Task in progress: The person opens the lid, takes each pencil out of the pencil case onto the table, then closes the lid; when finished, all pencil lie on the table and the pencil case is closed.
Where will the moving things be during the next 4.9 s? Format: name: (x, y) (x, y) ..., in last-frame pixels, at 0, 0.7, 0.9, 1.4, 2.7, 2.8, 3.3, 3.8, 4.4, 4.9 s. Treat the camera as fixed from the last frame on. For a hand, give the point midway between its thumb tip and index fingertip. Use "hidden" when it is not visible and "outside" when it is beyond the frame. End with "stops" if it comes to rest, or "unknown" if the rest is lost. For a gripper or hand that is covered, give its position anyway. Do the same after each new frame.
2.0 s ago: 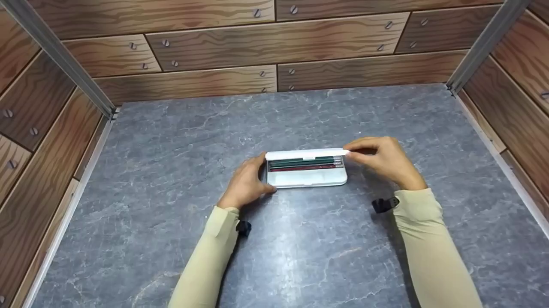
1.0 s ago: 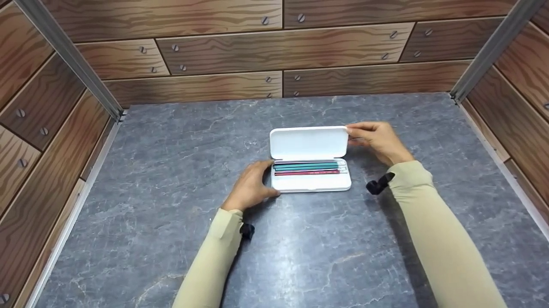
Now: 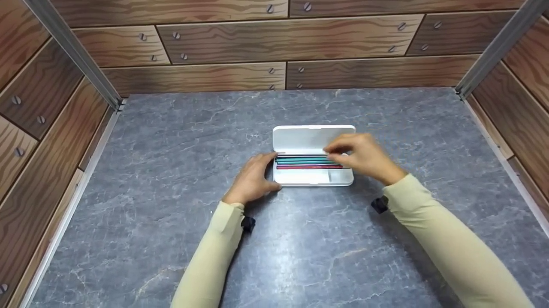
green pencil: hidden (306, 163) (306, 164) (311, 151) (358, 165) (357, 165) (358, 165) (361, 178) stops
right hand: (334, 158) (329, 166) (329, 166) (334, 160) (367, 170) (366, 171) (366, 171) (358, 143) (333, 163) (334, 166)

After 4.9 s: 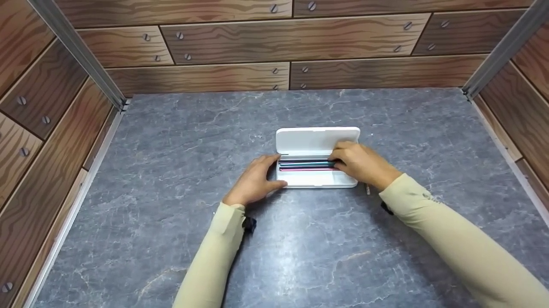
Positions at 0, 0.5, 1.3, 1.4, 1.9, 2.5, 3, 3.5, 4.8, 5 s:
green pencil: (312, 164) (311, 164) (315, 150) (318, 144) (353, 118) (371, 144) (368, 159) (367, 164) (373, 189) (373, 189)
right hand: (338, 168) (338, 169) (344, 160) (347, 157) (370, 141) (380, 160) (374, 171) (373, 175) (340, 163) (337, 166)

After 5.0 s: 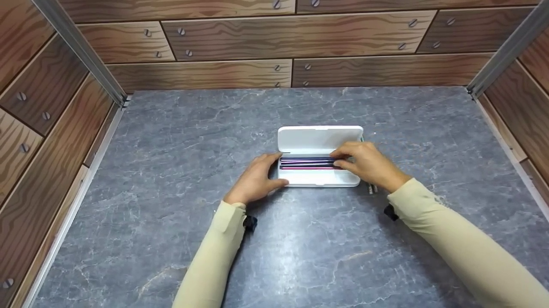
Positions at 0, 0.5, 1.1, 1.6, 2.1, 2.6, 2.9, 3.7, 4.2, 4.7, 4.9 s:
dark pencil: hidden hidden hidden hidden (312, 161) (312, 162) (313, 160) (344, 137) (379, 142) (375, 159) (374, 161)
right hand: (339, 164) (338, 169) (337, 168) (339, 169) (338, 168) (338, 169) (338, 169) (362, 156) (385, 158) (380, 169) (380, 170)

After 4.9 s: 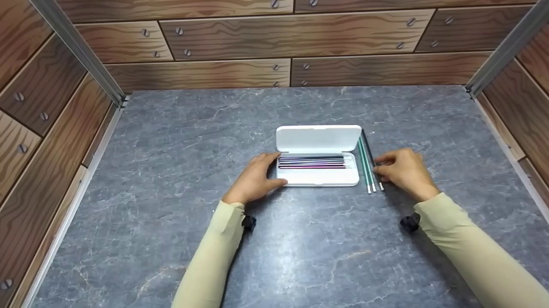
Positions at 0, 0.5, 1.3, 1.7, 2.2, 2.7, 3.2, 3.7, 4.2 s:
dark pencil: hidden hidden hidden hidden (310, 161) (309, 161) (316, 150) (333, 134) (361, 127)
right hand: (378, 170) (377, 171) (346, 159) (338, 165) (336, 166) (337, 167) (343, 161) (354, 152) (373, 146)

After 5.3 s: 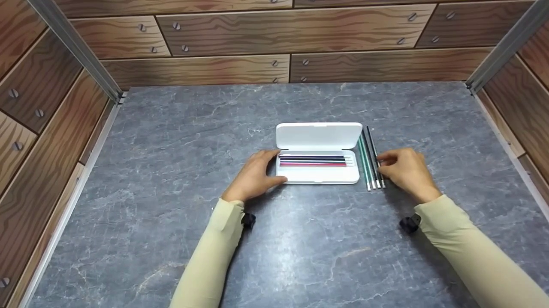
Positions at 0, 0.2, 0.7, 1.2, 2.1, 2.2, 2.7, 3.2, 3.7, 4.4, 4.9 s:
dark pencil: (375, 157) (374, 156) (368, 136) stops
red pencil: (316, 164) (316, 164) (316, 164) (316, 164) (313, 164) (313, 164) (314, 163) (317, 150) (352, 127) (382, 148) (380, 156)
right hand: (382, 168) (381, 167) (381, 162) (347, 160) (340, 170) (340, 170) (340, 170) (339, 163) (365, 149) (387, 163) (385, 167)

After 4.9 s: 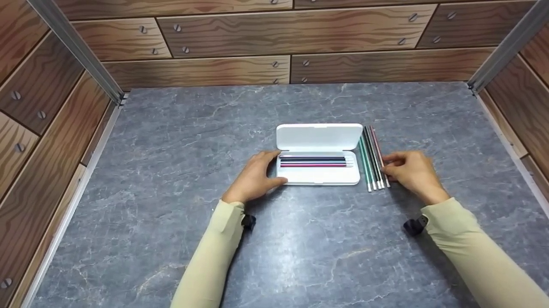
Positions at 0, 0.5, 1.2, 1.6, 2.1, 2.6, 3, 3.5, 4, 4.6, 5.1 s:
red pencil: (380, 157) (379, 157) (373, 143) stops
dark pencil: hidden hidden hidden (312, 161) (312, 158) (312, 158) (312, 158) (312, 162) (313, 159) (316, 152) (342, 134)
right hand: (385, 168) (385, 167) (343, 163) (337, 166) (336, 166) (334, 166) (336, 165) (338, 167) (335, 167) (339, 163) (358, 153)

